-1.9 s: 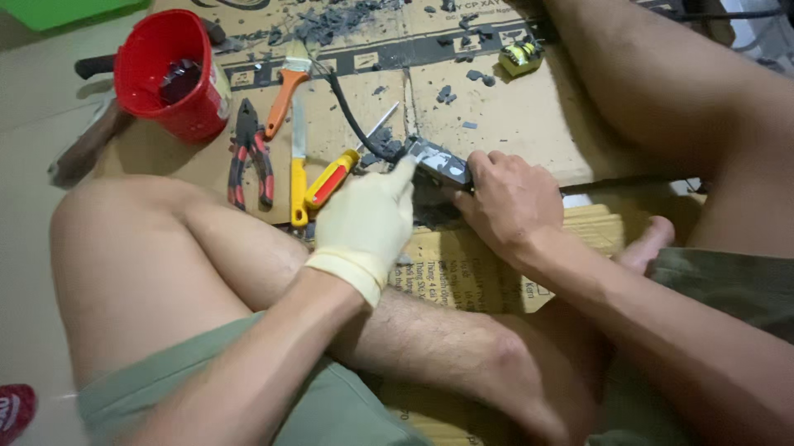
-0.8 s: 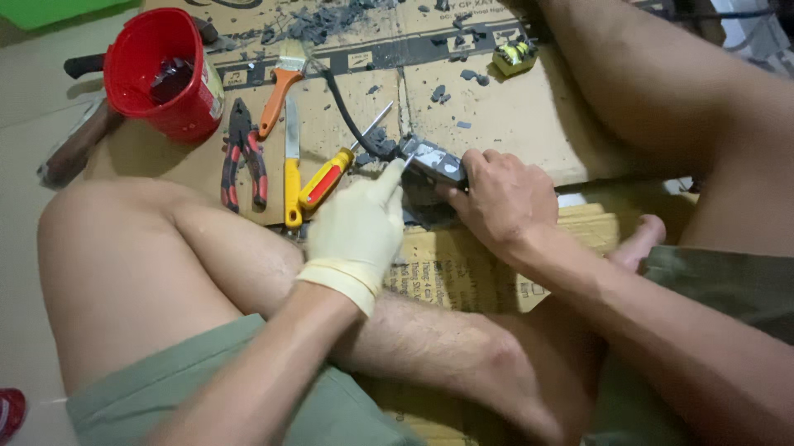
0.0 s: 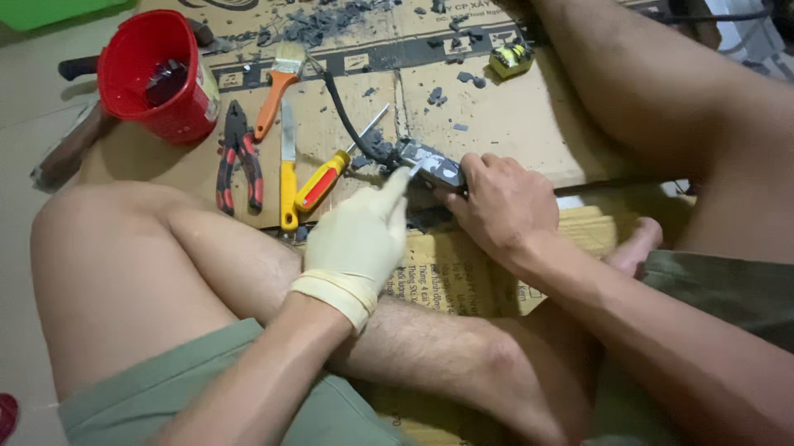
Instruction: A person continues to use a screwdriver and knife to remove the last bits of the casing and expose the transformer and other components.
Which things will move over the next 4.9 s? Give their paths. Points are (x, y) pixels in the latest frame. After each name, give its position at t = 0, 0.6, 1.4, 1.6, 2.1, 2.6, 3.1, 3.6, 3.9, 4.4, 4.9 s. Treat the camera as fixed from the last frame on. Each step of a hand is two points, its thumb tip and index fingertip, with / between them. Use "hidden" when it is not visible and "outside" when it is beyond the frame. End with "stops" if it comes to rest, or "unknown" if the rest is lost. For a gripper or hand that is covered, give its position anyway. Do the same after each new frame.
black power adapter with cable: (435, 167) (435, 166) (423, 165) (428, 166) (426, 164) (422, 165) (425, 161) (425, 159) (423, 160) (455, 144) (460, 148)
wooden-handled screwdriver: (408, 176) (368, 158) (389, 175) (394, 173) hidden hidden hidden hidden (395, 166) (309, 228) (309, 228)
yellow-handled knife: (288, 165) (288, 165) (288, 165) (288, 165) (288, 165) (288, 165) (288, 165) (288, 165) (288, 165) (285, 118) (280, 86)
left hand: (402, 207)/(410, 176) (370, 188)/(373, 171) (379, 202)/(380, 200) (385, 196)/(395, 178) (390, 191)/(386, 188) (388, 177)/(393, 178) (389, 181)/(386, 193) (391, 185)/(390, 201) (383, 194)/(385, 194) (300, 149)/(296, 161) (280, 111)/(287, 90)
right hand: (450, 201)/(471, 189) (453, 196)/(473, 190) (427, 137)/(436, 155) (443, 138)/(442, 155) (415, 184)/(435, 187) (420, 180)/(431, 174) (423, 171)/(435, 175) (422, 172)/(438, 174) (422, 169)/(438, 171) (462, 172)/(485, 168) (458, 179)/(495, 179)

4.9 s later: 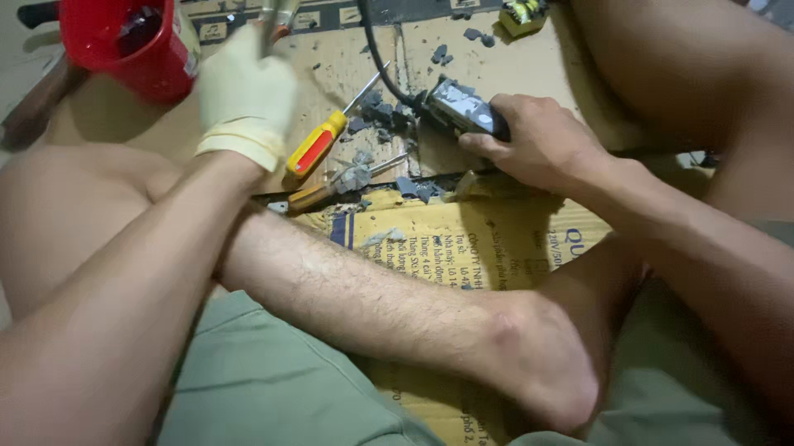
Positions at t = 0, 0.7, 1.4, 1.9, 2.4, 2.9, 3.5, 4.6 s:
yellow-handled knife: (268, 31) (420, 106) (417, 96) (431, 101) (434, 93) (435, 97) (446, 97) (419, 100)
left hand: (268, 61)/(276, 38) (418, 111)/(393, 144) (407, 107)/(389, 136) (428, 118)/(399, 151) (423, 106)/(401, 139) (427, 109)/(400, 147) (451, 116)/(422, 158) (406, 104)/(398, 121)
right hand: (464, 144)/(503, 146) (472, 137)/(492, 138) (478, 139)/(503, 144) (484, 149)/(506, 146) (488, 149)/(508, 142) (496, 162)/(513, 150) stops

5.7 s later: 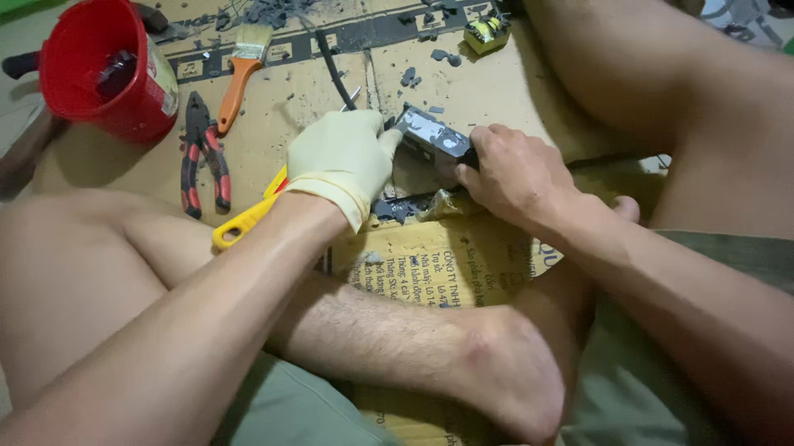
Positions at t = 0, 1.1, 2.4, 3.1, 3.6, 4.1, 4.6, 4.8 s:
yellow-handled knife: (254, 218) (264, 223) (260, 217) (267, 216) (268, 226) (261, 225) (267, 232) (284, 238)
left hand: (397, 133)/(380, 152) (399, 133)/(384, 145) (398, 133)/(386, 147) (390, 134)/(386, 145) (395, 132)/(378, 144) (392, 134)/(379, 151) (400, 132)/(384, 148) (423, 145)/(404, 160)

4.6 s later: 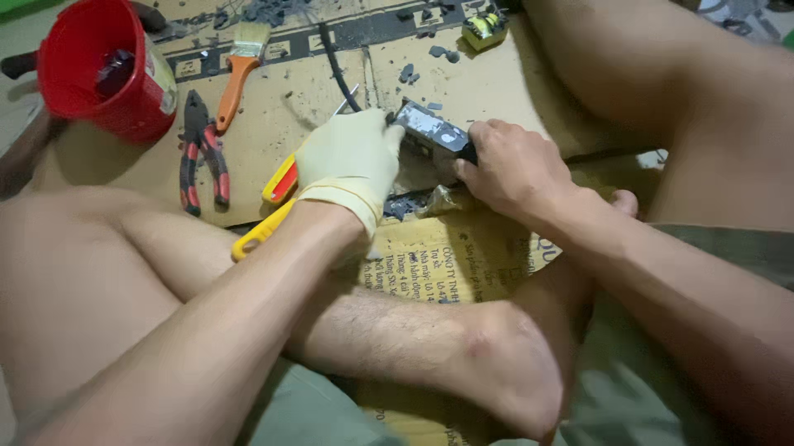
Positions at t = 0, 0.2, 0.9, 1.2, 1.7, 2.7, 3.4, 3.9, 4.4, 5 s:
yellow-handled knife: (266, 229) (282, 236) (288, 228) (281, 223) (289, 228) (278, 212) (271, 184) (274, 188) (274, 202) (273, 192)
left hand: (397, 128)/(382, 145) (421, 141)/(401, 156) (427, 142)/(408, 156) (408, 134)/(395, 147) (422, 143)/(407, 156) (404, 123)/(394, 132) (400, 120)/(387, 128) (409, 124)/(398, 133) (422, 128)/(408, 141) (412, 121)/(398, 129)

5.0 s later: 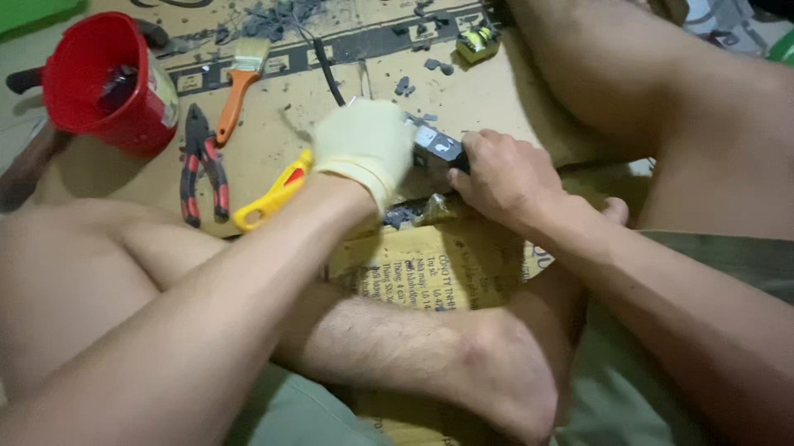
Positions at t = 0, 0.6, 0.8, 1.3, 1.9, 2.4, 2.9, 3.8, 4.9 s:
yellow-handled knife: (270, 202) (272, 234) (285, 229) (210, 211) (202, 200) (206, 203) (216, 208) hidden hidden
yellow and red screwdriver: (299, 166) (299, 166) (299, 166) (299, 166) (306, 156) (297, 155) (311, 170) (282, 166) (282, 166)
left hand: (406, 131)/(393, 139) (417, 150)/(400, 165) (434, 160)/(417, 173) (354, 144)/(339, 154) (315, 167)/(294, 165) (304, 167)/(290, 170) (317, 185)/(311, 188) (278, 273)/(255, 223) (282, 255)/(277, 245)
right hand: (457, 180)/(475, 168) (456, 179)/(473, 169) (458, 179)/(471, 169) (444, 173)/(467, 165) (460, 132)/(460, 138) (464, 144)/(476, 136) (445, 138)/(477, 137) (456, 176)/(483, 132) (454, 176)/(483, 128)

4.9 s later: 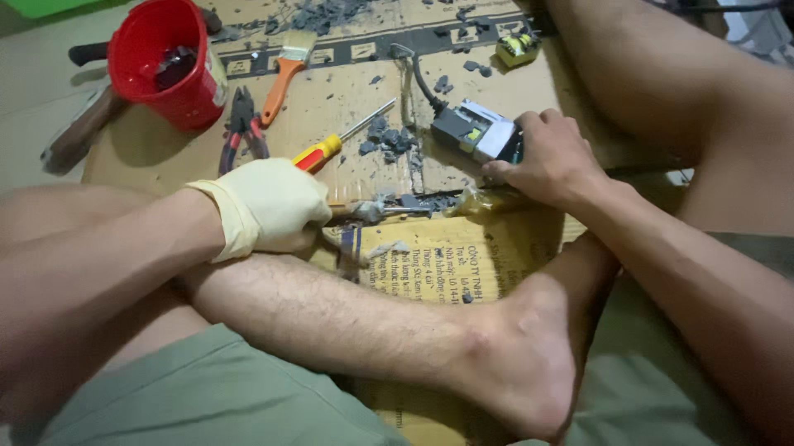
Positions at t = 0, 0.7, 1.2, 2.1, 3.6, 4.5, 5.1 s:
black power adapter with cable: (478, 134) (472, 132) (442, 141) stops
yellow-handled knife: hidden (431, 127) (416, 129) (423, 127) (429, 127) (432, 127) (449, 140)
left hand: (317, 236)/(312, 227) (428, 141)/(425, 155) (401, 143)/(399, 146) (409, 142)/(422, 121) (416, 152)/(433, 143) (415, 148)/(431, 135) (434, 157)/(451, 144)
right hand: (489, 174)/(520, 131) (481, 166)/(491, 121) (448, 165)/(467, 129) (438, 172)/(468, 146) (441, 173)/(476, 149) (451, 181)/(476, 151) (450, 182)/(477, 154)

